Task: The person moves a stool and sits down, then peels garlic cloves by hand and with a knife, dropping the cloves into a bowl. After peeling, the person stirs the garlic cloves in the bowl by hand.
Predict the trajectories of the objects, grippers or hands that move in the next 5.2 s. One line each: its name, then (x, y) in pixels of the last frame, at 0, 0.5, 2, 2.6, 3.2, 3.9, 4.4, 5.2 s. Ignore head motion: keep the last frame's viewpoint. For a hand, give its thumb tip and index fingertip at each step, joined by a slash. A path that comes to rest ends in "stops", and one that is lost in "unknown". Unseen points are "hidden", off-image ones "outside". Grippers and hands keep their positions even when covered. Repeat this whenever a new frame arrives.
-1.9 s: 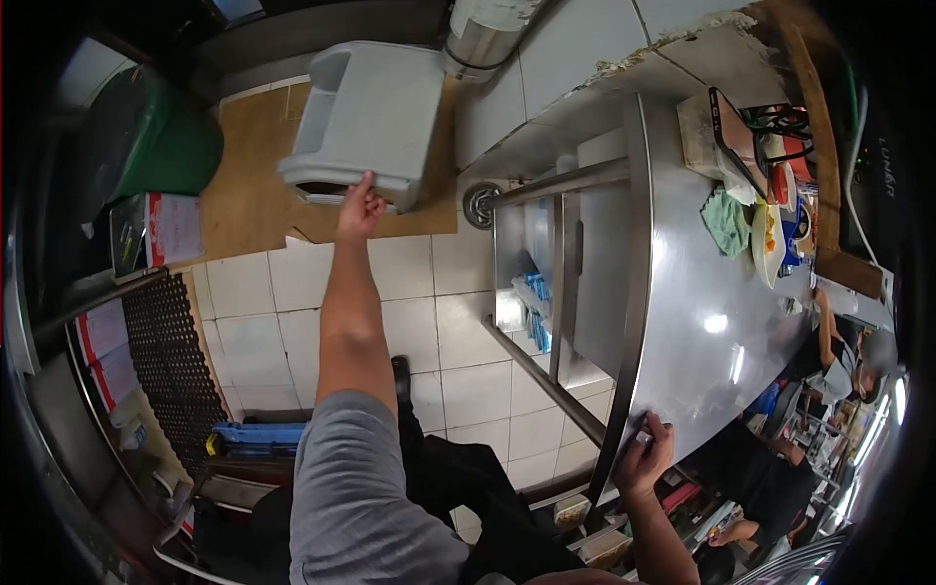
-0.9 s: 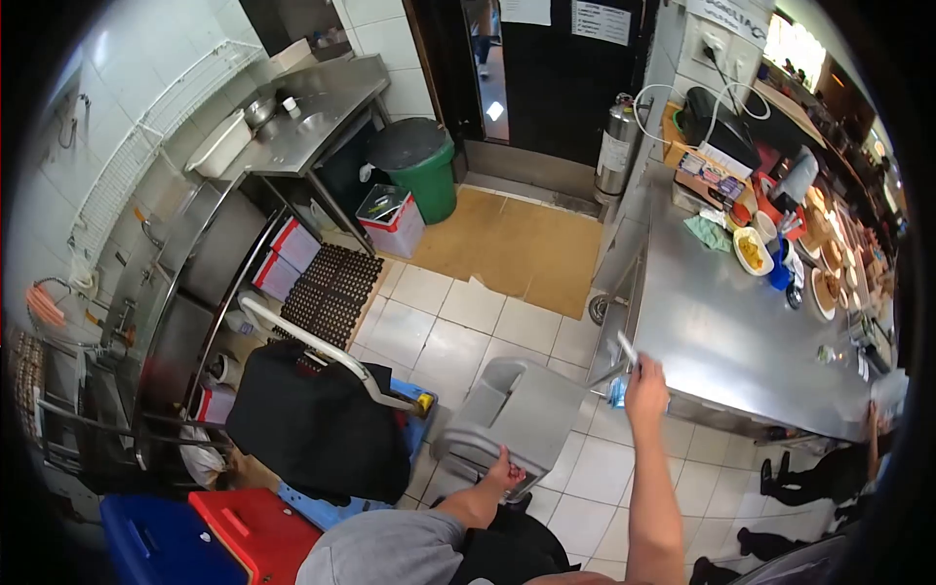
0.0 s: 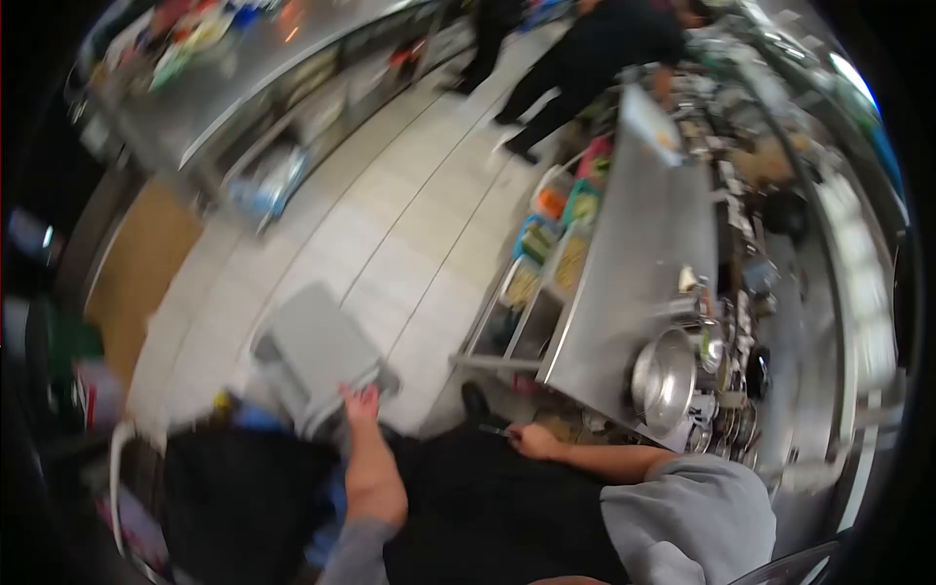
gray plastic step stool: (322, 358) (402, 396) (482, 454) (490, 464) (481, 459) stops
small paring knife: (500, 431) (540, 440) (491, 424) (510, 438) (621, 414) (594, 447) (527, 446) (555, 456)
steel bowl of unpeeled garlic and skins: hidden hidden (600, 403) (600, 403) (600, 401) (552, 454) (489, 461) (509, 471)
left hand: (338, 383)/(356, 383) (431, 421)/(444, 421) (499, 492)/(499, 497) (500, 493)/(503, 501) (498, 492)/(495, 494) (495, 483)/(491, 485) (494, 506)/(491, 504) (523, 538)/(518, 531)
right hand: (510, 440)/(507, 432) (548, 453)/(543, 447) (500, 427)/(498, 422) (513, 441)/(510, 435) (611, 421)/(609, 415) (586, 462)/(582, 456) (528, 460)/(522, 451) (551, 465)/(553, 455)

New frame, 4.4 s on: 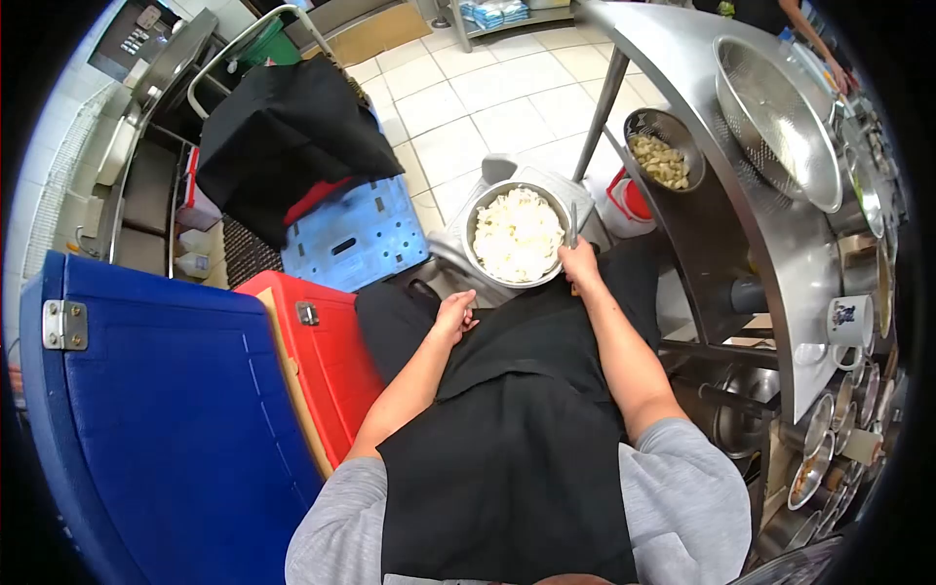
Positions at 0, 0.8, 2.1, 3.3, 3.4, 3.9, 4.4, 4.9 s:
small paring knife: (572, 228) (594, 226) (512, 189) (515, 208) (513, 207) (536, 206) (533, 190) (536, 199)
garlic clove: hidden (449, 316) (495, 208) (505, 227) (501, 230) (519, 221) (508, 207) (517, 214)
left hand: (472, 290)/(473, 295) (449, 311)/(455, 296) (498, 210)/(503, 199) (508, 227)/(506, 222) (504, 229)/(499, 227) (518, 224)/(517, 219) (502, 209)/(504, 203) (517, 216)/(520, 211)
right hand: (561, 249)/(563, 241) (581, 244)/(591, 221) (514, 218)/(501, 205) (508, 228)/(503, 227) (508, 232)/(503, 234) (523, 222)/(520, 224) (522, 203)/(517, 206) (528, 214)/(523, 219)

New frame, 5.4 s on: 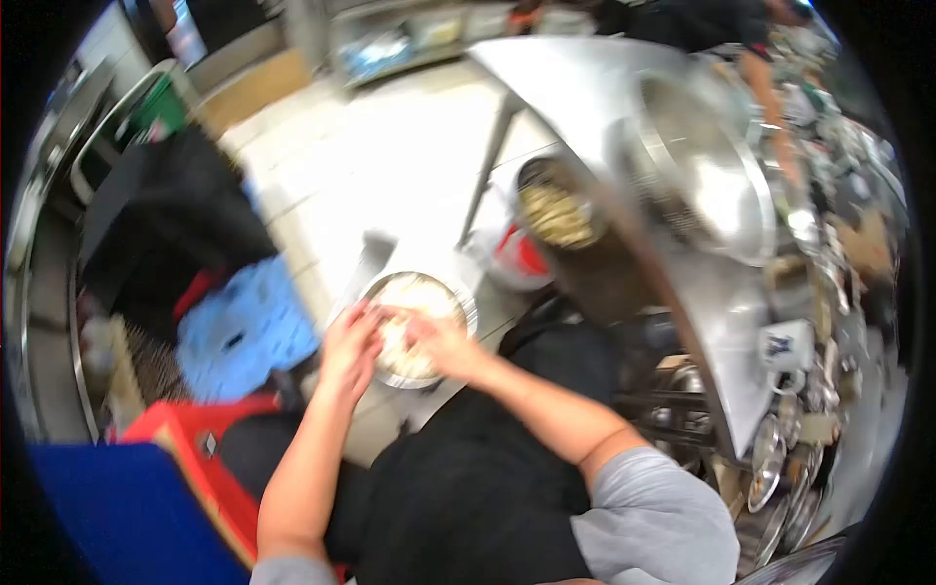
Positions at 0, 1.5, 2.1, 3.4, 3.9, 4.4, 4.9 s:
small paring knife: hidden (385, 314) (388, 313) (402, 303) (422, 307) (416, 319) (395, 315)
left hand: (376, 311)/(379, 305) (382, 313)/(385, 306) (383, 314)/(389, 305) (390, 319)/(392, 302) (393, 317)/(394, 309) (399, 325)/(393, 312) (394, 317)/(391, 308)
right hand: (409, 328)/(391, 308) (401, 327)/(393, 318) (402, 326)/(391, 314) (420, 315)/(409, 312) (425, 307)/(415, 302) (420, 320)/(411, 314) (413, 325)/(400, 316)

